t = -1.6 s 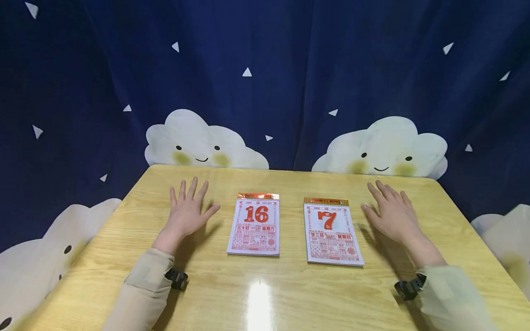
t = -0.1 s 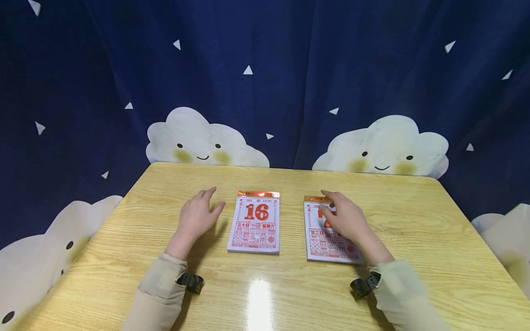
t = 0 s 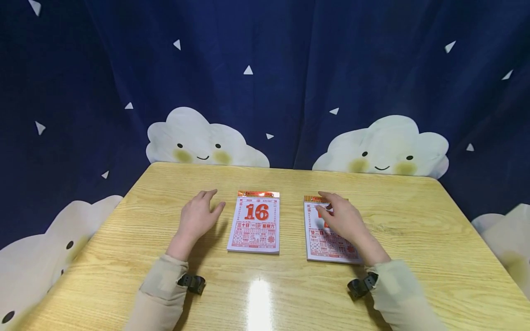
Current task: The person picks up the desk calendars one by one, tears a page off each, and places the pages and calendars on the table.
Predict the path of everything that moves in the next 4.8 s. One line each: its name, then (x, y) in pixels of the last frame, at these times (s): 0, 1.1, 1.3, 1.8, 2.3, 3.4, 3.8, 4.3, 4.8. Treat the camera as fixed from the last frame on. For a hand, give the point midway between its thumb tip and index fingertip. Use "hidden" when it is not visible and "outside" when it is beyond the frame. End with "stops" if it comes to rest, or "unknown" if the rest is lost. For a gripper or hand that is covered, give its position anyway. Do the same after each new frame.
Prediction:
tear-off desk calendar with gold binding: (255, 222) (255, 222) (255, 222) (255, 222) (255, 222) (257, 216) (262, 210) (271, 204) (277, 199)
calendar page with red 16: (255, 224) (255, 224) (255, 224) (255, 224) (255, 225) (257, 219) (262, 213) (271, 207) (277, 202)
left hand: (222, 195) (225, 205) (227, 207) (233, 215) (237, 223) (239, 216) (242, 210) (248, 205) (254, 199)
right hand: (319, 199) (293, 212) (289, 215) (280, 221) (278, 226) (283, 217) (288, 211) (298, 206) (305, 201)

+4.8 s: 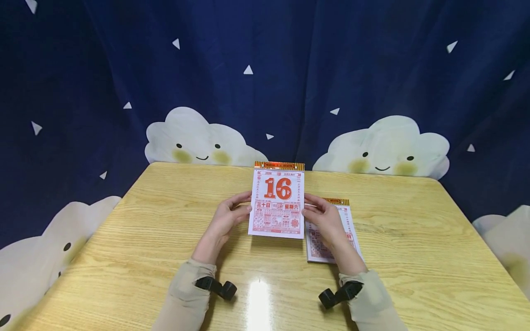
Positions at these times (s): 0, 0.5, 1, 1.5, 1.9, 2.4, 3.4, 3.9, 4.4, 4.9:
tear-off desk calendar with gold binding: (277, 200) (284, 192) (287, 190) stops
calendar page with red 16: (277, 203) (284, 196) (287, 193) (288, 195) (289, 194) (287, 194) (286, 192) (286, 191) (286, 188) (289, 183)
left hand: (254, 200) (259, 193) (262, 187) stops
right hand: (305, 202) (312, 195) (315, 193) (317, 193) (317, 193) (308, 197) (289, 225) (291, 222) (293, 215) (305, 194)

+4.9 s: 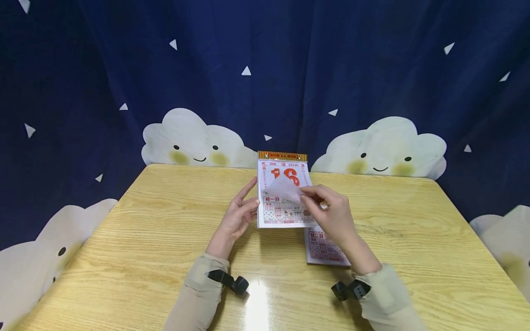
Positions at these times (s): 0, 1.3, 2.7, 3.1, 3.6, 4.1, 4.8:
tear-off desk calendar with gold binding: (284, 190) (285, 196) (279, 191) (278, 191) (272, 188) (251, 188) (241, 196)
calendar page with red 16: (287, 185) (312, 173) (315, 166) (320, 162) (336, 153) (345, 150) (326, 165)
left hand: (259, 190) (259, 192) (254, 190) (253, 189) (246, 188) (227, 190) (218, 196)
right hand: (304, 195) (337, 169) (344, 162) (349, 158) (367, 157) (373, 156) (354, 168)

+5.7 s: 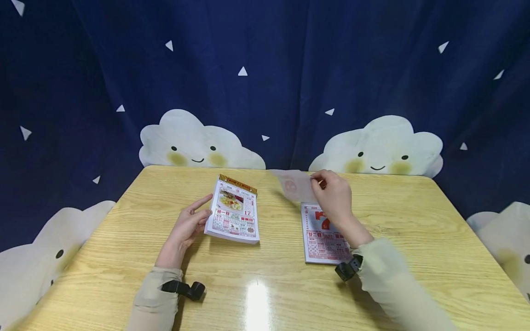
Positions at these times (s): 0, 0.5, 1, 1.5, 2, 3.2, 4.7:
calendar page with red 16: (297, 186) (281, 197) (277, 216) (275, 220) stops
left hand: (214, 205) (211, 205) (210, 207) (208, 214) (208, 216) (243, 206) (299, 227)
right hand: (315, 178) (293, 197) (280, 226) (275, 240) (274, 241) (302, 224) (349, 225)

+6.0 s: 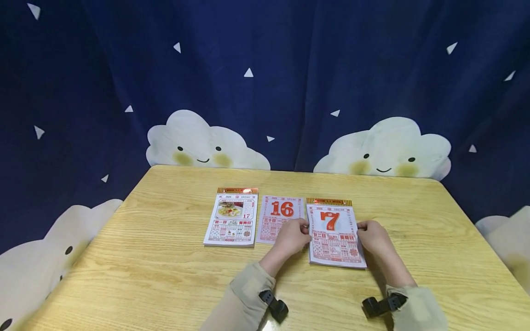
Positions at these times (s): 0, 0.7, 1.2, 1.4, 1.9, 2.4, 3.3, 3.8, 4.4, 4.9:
tear-off desk calendar with gold binding: (335, 233) (337, 221) (329, 212) (325, 207) (307, 199) (300, 199) (296, 201) (292, 199) stops
calendar page with red 7: (335, 235) (338, 224) (330, 216) (325, 211) (308, 203) (300, 202) (296, 205) (292, 203) stops
left hand: (311, 230) (314, 221) (305, 210) (299, 207) (282, 201) (274, 201) (270, 203) stops
right hand: (360, 229) (365, 216) (357, 207) (351, 202) (337, 196) (329, 198) (325, 200) (310, 211) (299, 235) (301, 232)

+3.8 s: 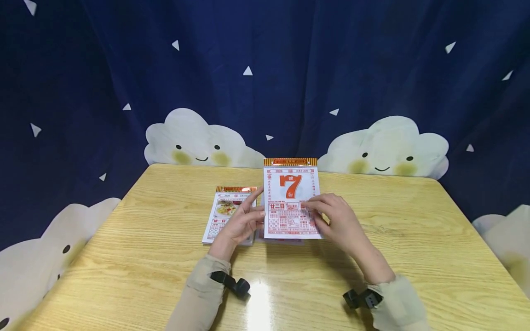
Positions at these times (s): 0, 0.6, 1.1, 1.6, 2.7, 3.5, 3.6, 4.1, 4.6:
calendar page with red 7: (291, 201) (292, 202) (293, 197) (294, 188) (316, 178) (328, 163) (330, 164) (351, 151) (366, 158)
right hand: (309, 209) (298, 233) (300, 231) (313, 212) (340, 174) (359, 166) (362, 164) (384, 159) (399, 163)

